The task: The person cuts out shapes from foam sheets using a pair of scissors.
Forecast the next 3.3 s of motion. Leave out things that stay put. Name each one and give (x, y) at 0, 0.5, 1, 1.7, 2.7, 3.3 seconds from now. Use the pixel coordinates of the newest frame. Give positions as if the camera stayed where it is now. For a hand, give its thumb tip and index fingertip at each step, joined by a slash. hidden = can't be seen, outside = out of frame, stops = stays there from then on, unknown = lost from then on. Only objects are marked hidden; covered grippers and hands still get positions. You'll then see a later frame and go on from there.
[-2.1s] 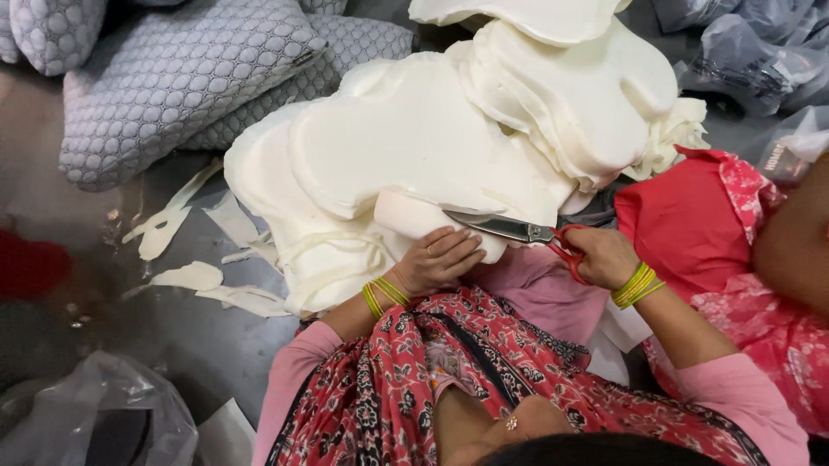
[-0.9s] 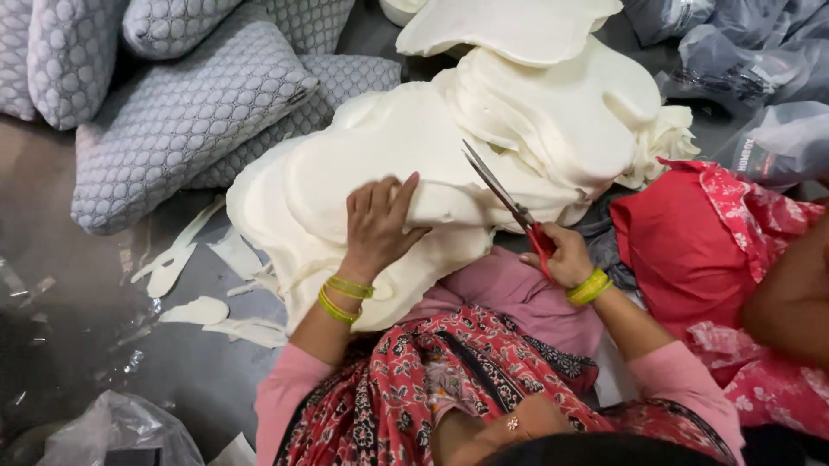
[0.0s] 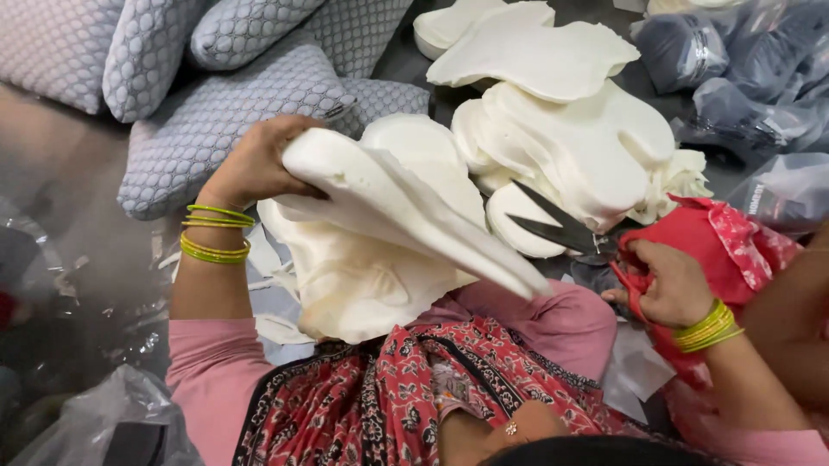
red-handled scissors: (593, 245) (594, 265) (576, 271) (566, 278) (544, 280) (526, 280)
cream contoured foam cushion: (402, 207) (398, 192) (391, 194) (397, 202) (405, 216) (402, 223)
left hand: (320, 194)/(324, 130) (314, 190)/(312, 130) (307, 192)/(303, 135) (323, 202)/(321, 145) (335, 213)/(336, 156) (335, 217)/(338, 159)
right hand: (606, 296)/(631, 247) (613, 314)/(629, 264) (593, 316)/(608, 276) (585, 323)/(604, 292) (562, 321)/(576, 290) (543, 319)/(559, 293)

